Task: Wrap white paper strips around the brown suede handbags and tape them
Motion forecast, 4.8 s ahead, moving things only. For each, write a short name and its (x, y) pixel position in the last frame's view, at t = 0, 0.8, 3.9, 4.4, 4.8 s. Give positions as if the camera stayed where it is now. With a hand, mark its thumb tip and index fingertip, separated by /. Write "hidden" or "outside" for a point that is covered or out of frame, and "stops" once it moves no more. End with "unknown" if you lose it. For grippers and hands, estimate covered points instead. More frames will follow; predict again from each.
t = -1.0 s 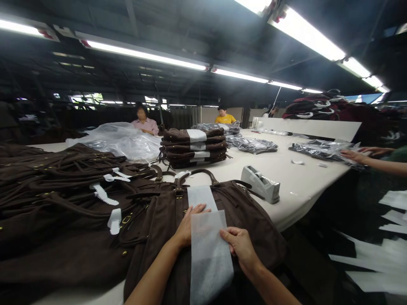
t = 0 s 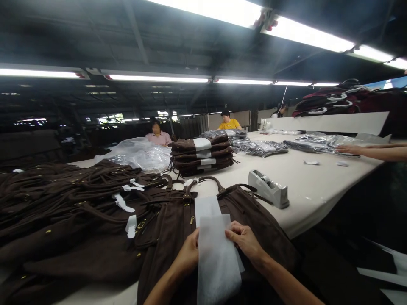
white paper strip: (215, 247) (213, 248) (212, 227) (214, 231) (216, 240)
left hand: (220, 250)/(218, 235) (205, 259)/(211, 241) unknown
right hand: (225, 230)/(230, 242) (221, 228)/(226, 235) (217, 222)/(219, 231) (222, 220)/(228, 230) (218, 218)/(219, 229)

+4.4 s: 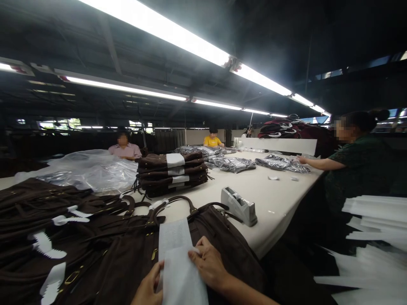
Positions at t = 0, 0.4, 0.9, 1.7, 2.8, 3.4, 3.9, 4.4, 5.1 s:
white paper strip: (180, 269) (180, 282) (180, 285) (179, 285) (182, 282) (183, 280) (186, 273) (184, 280) (180, 291)
right hand: (190, 253)/(196, 264) (184, 251)/(186, 265) (184, 256)/(192, 269) (190, 254)/(190, 256) (199, 288)/(202, 288) (189, 291)/(201, 283) (196, 299)/(197, 295) (196, 296)/(206, 304) (193, 272)/(205, 286)

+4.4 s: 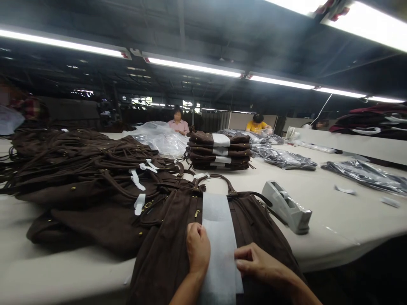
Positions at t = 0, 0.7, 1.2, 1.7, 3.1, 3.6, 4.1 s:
white paper strip: (221, 246) (215, 251) (216, 250) (218, 250) (213, 227) (213, 225) (213, 223)
left hand: (200, 228)/(204, 233) (207, 224)/(205, 229) (205, 228)/(210, 228) (219, 237)/(220, 241) unknown
right hand: (234, 266)/(240, 277) (229, 243)/(238, 260) (231, 243)/(233, 258) (232, 243)/(230, 258) (228, 236)/(226, 241) (228, 236)/(227, 237) (226, 233)/(225, 240)

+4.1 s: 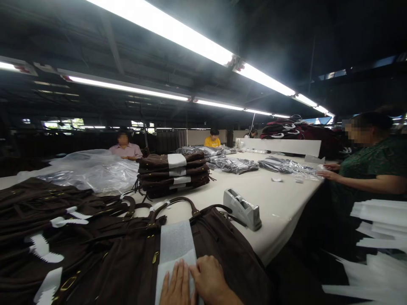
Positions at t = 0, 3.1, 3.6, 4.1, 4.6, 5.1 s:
white paper strip: (177, 261) hidden hidden (179, 262) (183, 290) (181, 287)
piece of clear tape: hidden (252, 198) (258, 215) (256, 229) (188, 250) (189, 248)
right hand: (193, 266)/(194, 275) (254, 197)/(255, 203) (260, 212)/(259, 219) (261, 231)/(262, 242) (190, 252)/(190, 250) (186, 248)/(190, 241)

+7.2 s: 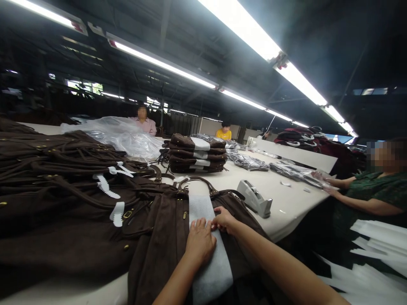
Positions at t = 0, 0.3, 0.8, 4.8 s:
white paper strip: (207, 241) (208, 243) (207, 242) (203, 221)
left hand: (211, 234)/(211, 221) (211, 234)/(211, 222) (211, 234)/(211, 223) (203, 232)/(208, 221)
right hand: (210, 223)/(213, 211) (218, 223)/(216, 214) (222, 224)/(216, 225) (274, 211)/(272, 218)

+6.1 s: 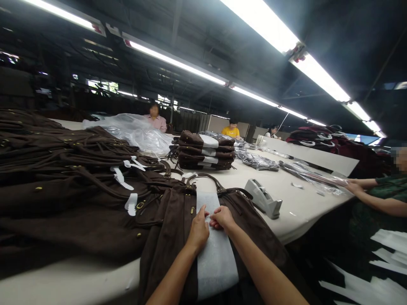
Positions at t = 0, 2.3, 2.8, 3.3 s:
white paper strip: (214, 237) hidden hidden (210, 217)
piece of clear tape: hidden (275, 191) (283, 202) (282, 210)
right hand: (210, 218)/(214, 213) (277, 192)/(280, 195) (285, 202)/(285, 208) (284, 211)/(281, 217)

